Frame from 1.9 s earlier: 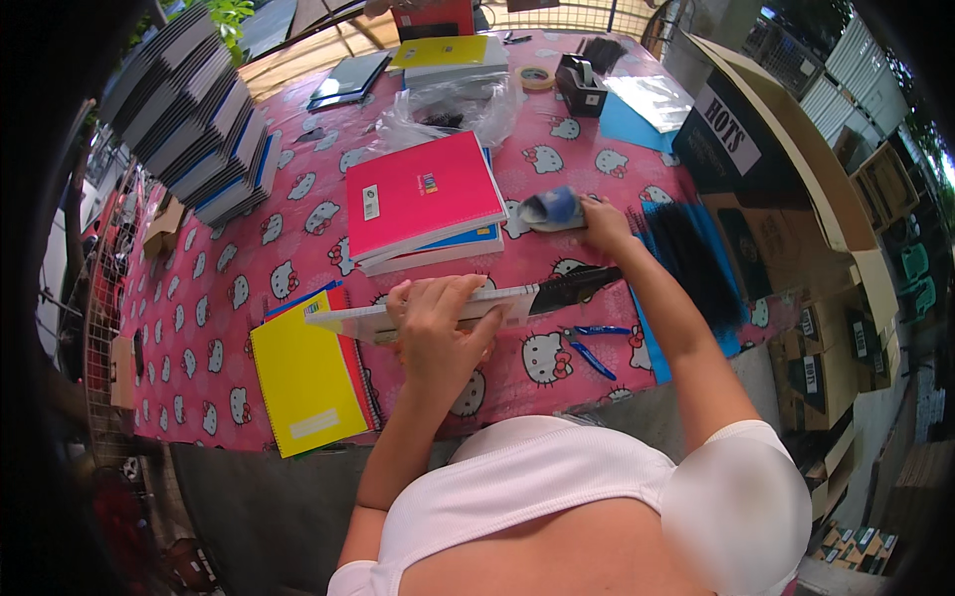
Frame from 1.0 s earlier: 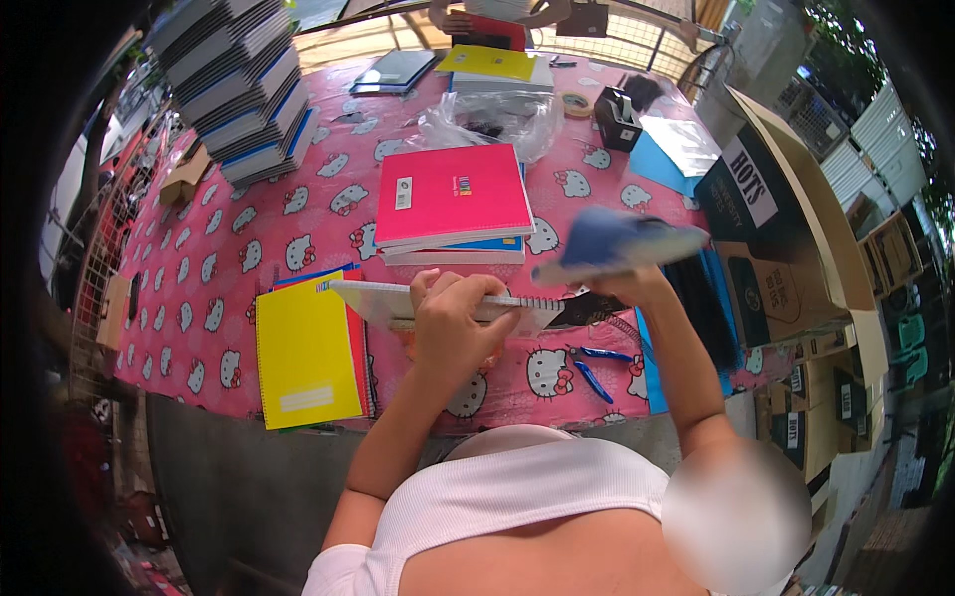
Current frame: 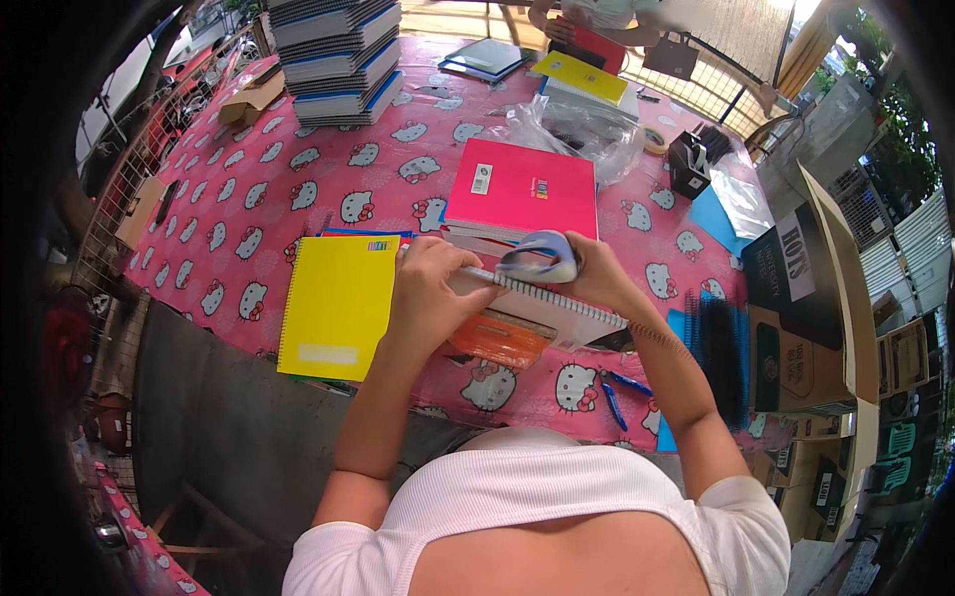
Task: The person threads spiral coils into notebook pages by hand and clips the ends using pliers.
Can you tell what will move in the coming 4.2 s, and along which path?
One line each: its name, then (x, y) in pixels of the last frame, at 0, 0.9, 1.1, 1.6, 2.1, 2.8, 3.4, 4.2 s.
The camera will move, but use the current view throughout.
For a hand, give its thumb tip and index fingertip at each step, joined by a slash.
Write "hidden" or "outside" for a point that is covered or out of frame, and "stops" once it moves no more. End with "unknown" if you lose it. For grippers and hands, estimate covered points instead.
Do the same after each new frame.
blue and grey slide sandal: (540, 259) (474, 251) (648, 225) (637, 264) stops
white-covered notebook: (515, 305) (486, 322) (497, 327) (516, 296) (639, 275) (297, 300) (345, 291) (335, 297)
blue-handled pliers: (618, 390) (618, 390) (618, 390) (624, 400) (579, 321) (599, 391) stops
black spiral coil: (582, 308) (505, 309) (502, 313) (524, 273) (640, 258) (320, 284) (400, 296) (387, 297)
left hand: (490, 297)/(475, 272) (409, 291)/(396, 261) (415, 287)/(408, 262) (440, 249)/(436, 241) (575, 261)/(588, 244) (229, 163)/(227, 183) (405, 252)/(392, 229) (483, 282)/(473, 257)
right hand: (559, 285)/(550, 247) (503, 263)/(497, 224) (646, 257)/(663, 239) (611, 413)/(630, 393) (608, 334)/(628, 290) (581, 282)/(588, 268) (469, 200)/(446, 193) (456, 223)/(440, 202)

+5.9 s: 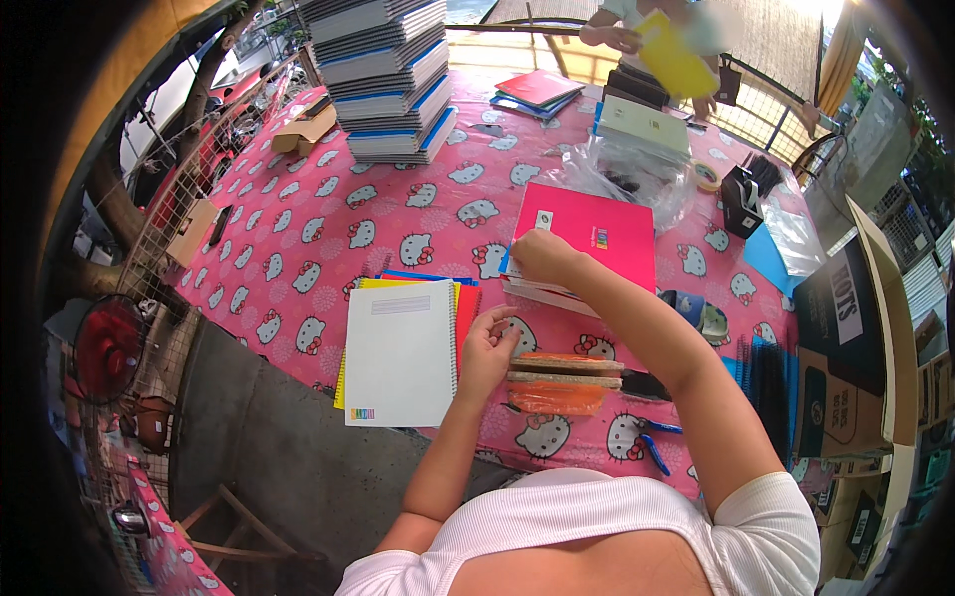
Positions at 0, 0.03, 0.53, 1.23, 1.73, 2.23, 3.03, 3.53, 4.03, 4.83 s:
blue and grey slide sandal: (695, 316) (695, 316) (695, 316) (695, 316) (695, 316) (695, 316) (695, 316) (695, 316) (695, 316) (690, 354)
pink-covered notebook: (588, 232) (588, 232) (591, 237) (605, 175) (610, 257) (598, 324) (598, 333) (598, 336) (590, 339) (577, 351)
black spiral coil: hidden hidden hidden hidden hidden hidden (746, 372) (758, 377) (767, 386) (697, 391)
left hand: (518, 328)/(514, 308) (518, 328)/(513, 308) (515, 317)/(513, 299) (546, 162)/(539, 152) (542, 263)/(529, 239) (576, 308)/(542, 258) (690, 354)/(689, 339) (699, 361)/(689, 346) (685, 367)/(684, 351) (674, 383)/(668, 369)
right hand: (517, 266)/(522, 262) (516, 267)/(522, 264) (524, 248)/(534, 246) (676, 211)/(692, 176) (673, 318)/(685, 283) (658, 364)/(664, 346) (730, 372)/(739, 346) (731, 370)/(735, 353) (711, 375)/(720, 357) (699, 367)/(699, 332)

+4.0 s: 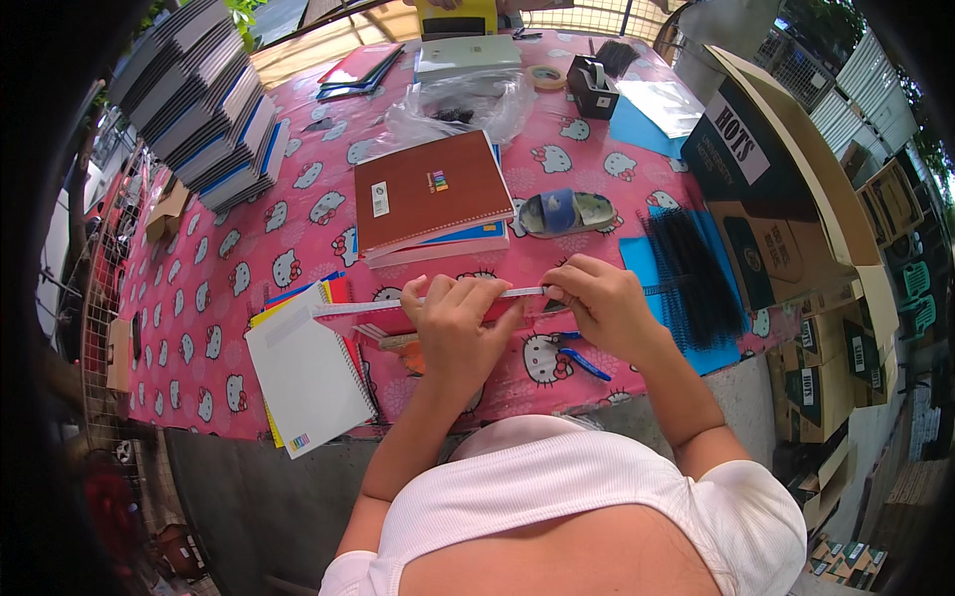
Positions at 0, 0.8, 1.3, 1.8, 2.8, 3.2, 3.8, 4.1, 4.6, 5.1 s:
blue and grey slide sandal: (567, 213) (545, 281) (501, 273) (526, 266) (384, 318) (375, 320) (575, 218) stops
pink-covered notebook: (428, 311) (420, 329) (430, 326) (440, 353) (429, 361) (436, 366) (431, 334) (474, 306) (502, 282) (260, 352)
blue-handled pliers: (576, 352) (576, 352) (576, 352) (576, 352) (576, 352) (576, 352) (552, 391) (550, 378) (468, 353) (557, 360)
black spiral coil: (627, 286) (562, 317) (527, 323) (494, 362) (402, 402) (390, 408) (319, 375) (371, 326) (433, 310) (306, 362)
left hand: (514, 304)/(502, 289) (509, 326)/(488, 316) (470, 335)/(446, 307) (429, 367)/(404, 349) (352, 386)/(317, 367) (336, 384)/(307, 360) (319, 343)/(308, 333) (377, 309)/(358, 300) (421, 311)/(416, 300) (219, 443)/(226, 452)
right hand: (547, 301)/(549, 278) (561, 290)/(546, 254) (550, 301)/(524, 257) (505, 319)/(478, 286) (411, 333)/(376, 311) (394, 331)/(365, 304) (566, 390)/(571, 348) (552, 394)/(557, 362) (490, 356)/(468, 335) (545, 362)/(543, 340)

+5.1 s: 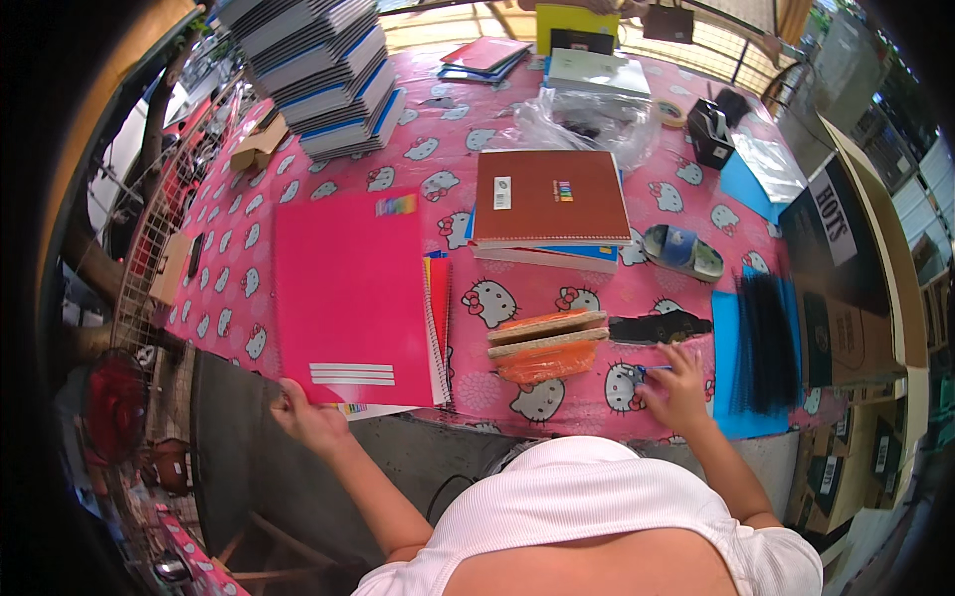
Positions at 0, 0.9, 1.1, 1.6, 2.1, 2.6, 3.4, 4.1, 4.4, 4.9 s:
pink-covered notebook: (355, 298) (374, 336) stops
brown-covered notebook: (551, 197) (567, 179) (551, 194) (543, 185) (567, 289) (528, 291) (524, 295) (520, 297) (522, 300) (527, 315)
black spiral coil: hidden hidden hidden hidden hidden hidden (733, 325) (733, 334) (744, 341) (709, 342)
left hand: (286, 379)/(289, 390) (519, 302)/(462, 260) (485, 229)/(456, 194) (485, 179)/(467, 165) (508, 289)/(481, 254) (652, 313)/(655, 278) (666, 312)/(658, 299) (662, 318)/(653, 303) (655, 323)/(653, 307) (647, 344)/(644, 322)
right hand: (646, 375)/(651, 355) (494, 212)/(476, 198) (499, 227)/(468, 196) (606, 207)/(613, 165) (628, 318)/(633, 294) (722, 288)/(734, 283) (705, 322)/(711, 303) (689, 326)/(690, 308) (672, 333)/(685, 308) (695, 257)/(708, 239)

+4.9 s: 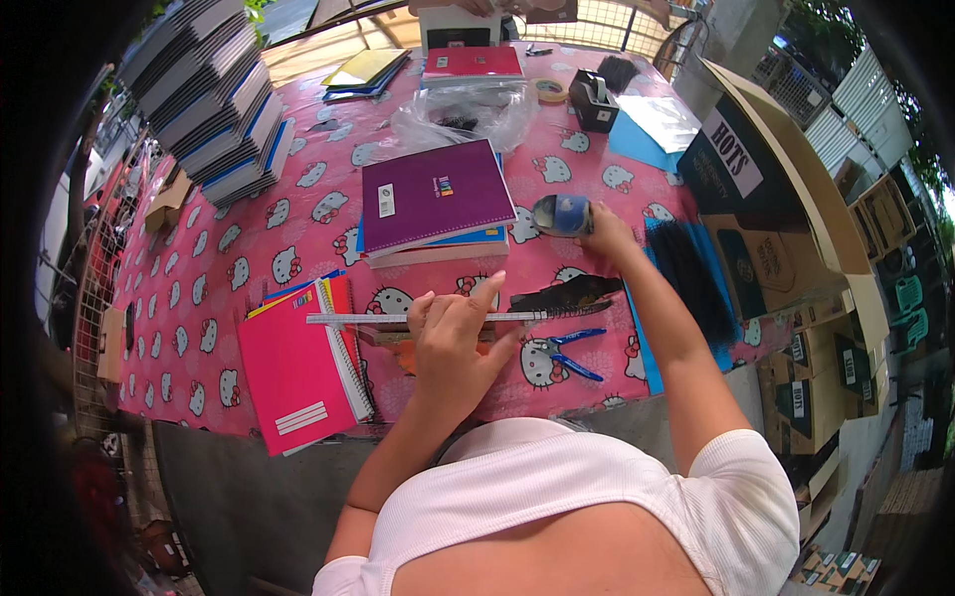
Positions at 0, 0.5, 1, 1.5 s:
blue and grey slide sandal: (564, 216) (611, 267) (535, 282) (439, 295)
brown-covered notebook: (422, 325) (416, 331) (402, 342) (402, 356)
black spiral coil: (582, 311) (566, 326) (513, 339) (467, 344)
left hand: (515, 327)/(503, 307) (501, 330)/(482, 313) (433, 344)/(416, 317) (391, 352)/(366, 335)
right hand: (580, 229)/(591, 209) (558, 302)/(554, 281) (508, 310)/(489, 271) (471, 307)/(448, 269)

